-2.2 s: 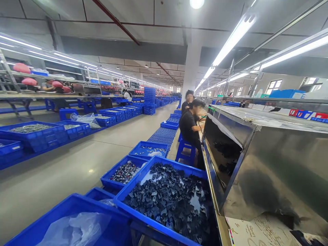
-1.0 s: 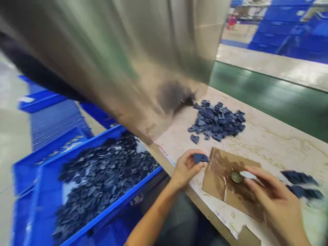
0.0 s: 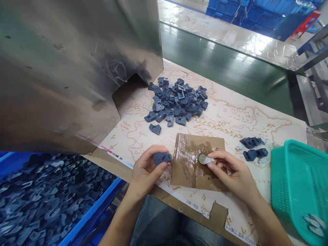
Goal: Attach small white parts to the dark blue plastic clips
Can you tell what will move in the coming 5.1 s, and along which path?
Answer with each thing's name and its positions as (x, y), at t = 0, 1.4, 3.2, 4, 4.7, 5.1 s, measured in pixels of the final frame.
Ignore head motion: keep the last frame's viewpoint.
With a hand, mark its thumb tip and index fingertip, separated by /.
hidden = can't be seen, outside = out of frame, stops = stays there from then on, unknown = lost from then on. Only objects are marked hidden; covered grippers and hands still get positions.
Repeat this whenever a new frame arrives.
dark blue plastic clip: (162, 158) (194, 179) (253, 81) stops
small white part: (208, 161) (227, 181) (259, 85) stops
dark blue plastic clip: (155, 128) (155, 128) (156, 126) (155, 131) (162, 135) (165, 142)
small white part: hidden hidden hidden (320, 223) (259, 185) (214, 161)
left hand: (168, 159)/(166, 152) (206, 183)/(204, 174) (159, 127)/(158, 124) (160, 137)/(156, 126) (168, 139)/(170, 132) (171, 148)/(174, 138)
right hand: (209, 162)/(205, 158) (223, 182)/(224, 181) (269, 70)/(269, 80) (314, 218)/(318, 225) (261, 188)/(244, 172) (205, 159)/(211, 162)

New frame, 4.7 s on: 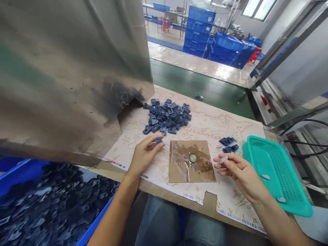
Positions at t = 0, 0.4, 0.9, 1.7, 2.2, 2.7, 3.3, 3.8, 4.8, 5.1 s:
dark blue plastic clip: (158, 141) (160, 142) (161, 144) (180, 157) (191, 164) (192, 168) (179, 159) (169, 158) (170, 159) (172, 160)
small white part: (223, 160) (199, 156) (199, 154) (200, 163) (197, 173) (197, 179) (205, 160) (236, 149) (228, 159) (226, 161)
left hand: (163, 142)/(164, 138) (166, 148)/(168, 142) (169, 150)/(168, 146) (181, 166)/(186, 158) (191, 176)/(196, 165) (191, 180)/(199, 168) (178, 164)/(182, 158) (169, 162)/(169, 157) (171, 162)/(172, 159) (172, 165)/(172, 161)
right hand: (222, 159)/(216, 157) (192, 154)/(197, 157) (197, 153)/(195, 153) (202, 161)/(198, 160) (204, 173)/(198, 172) (204, 179)/(196, 182) (207, 158)/(202, 159) (236, 149)/(232, 148) (229, 162)/(225, 164) (272, 175)/(273, 175)

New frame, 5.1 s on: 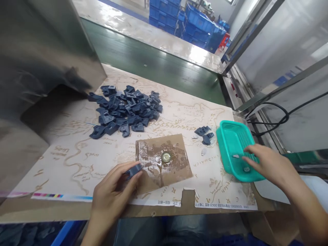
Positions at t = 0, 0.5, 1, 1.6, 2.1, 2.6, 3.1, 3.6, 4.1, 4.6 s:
dark blue plastic clip: (133, 170) (135, 171) (131, 169) (125, 169) (132, 173) (153, 192) (156, 193) (156, 195) (141, 139) (219, 16)
small white part: (236, 156) (236, 151) (183, 161) (160, 149) (157, 150) (154, 177) (158, 181) (158, 185) (156, 135) (201, 56)
left hand: (138, 172)/(139, 166) (140, 172)/(140, 166) (137, 168)/(141, 164) (129, 171)/(129, 164) (135, 173)/(136, 168) (149, 189)/(148, 181) (150, 190)/(152, 184) (155, 193)/(157, 184) (144, 167)/(138, 146) (108, 153)/(112, 145)
right hand: (242, 156)/(242, 155) (233, 153)/(230, 153) (190, 160)/(183, 163) (169, 151)/(167, 151) (168, 155)/(164, 154) (163, 183)/(157, 181) (161, 186)/(159, 183) (161, 189)/(161, 188) (164, 135)/(166, 137) (187, 79)/(190, 77)

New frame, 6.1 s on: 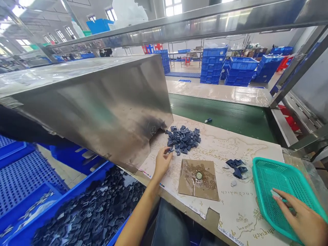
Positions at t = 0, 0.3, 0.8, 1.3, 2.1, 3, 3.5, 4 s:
small white part: hidden (223, 187) (209, 184) (207, 178) (198, 173) (186, 188) (185, 189) (184, 175)
dark blue plastic clip: (169, 150) (171, 164) (172, 174) (174, 177) (174, 175) (173, 182) (175, 185) (177, 174)
left hand: (172, 152)/(171, 150) (173, 165)/(171, 158) (176, 176)/(172, 172) (177, 181)/(174, 175) (175, 174)/(176, 171) (174, 183)/(175, 176) (176, 187)/(179, 180) (177, 177)/(176, 168)

